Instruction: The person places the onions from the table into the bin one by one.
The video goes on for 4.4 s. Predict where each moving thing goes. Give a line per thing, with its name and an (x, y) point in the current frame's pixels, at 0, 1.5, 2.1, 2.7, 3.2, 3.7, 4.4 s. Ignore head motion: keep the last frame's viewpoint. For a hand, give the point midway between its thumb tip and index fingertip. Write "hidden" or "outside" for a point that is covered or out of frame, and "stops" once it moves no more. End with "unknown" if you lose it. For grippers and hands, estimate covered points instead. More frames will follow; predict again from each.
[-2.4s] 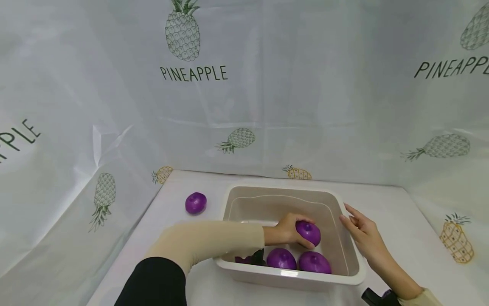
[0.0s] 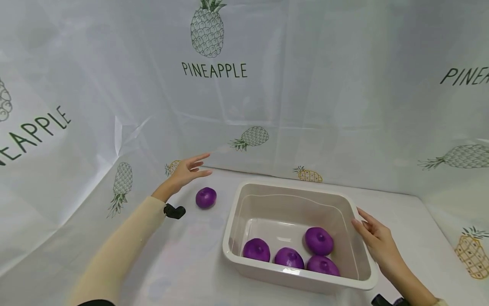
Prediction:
purple onion: (206, 198) (205, 198) (209, 184) (232, 174) (266, 183) (288, 203) (293, 229)
left hand: (210, 164) (208, 195) (211, 180) (236, 169) (272, 180) (296, 205) (303, 236)

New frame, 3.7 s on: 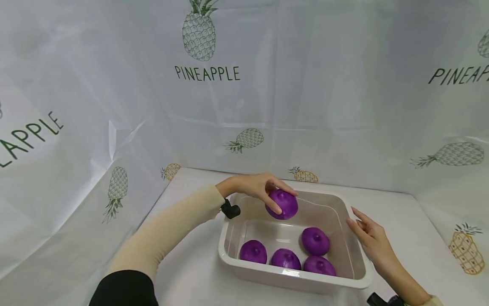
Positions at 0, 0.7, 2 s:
purple onion: (282, 204) (289, 229) (282, 232)
left hand: (291, 206) (299, 236) (294, 239)

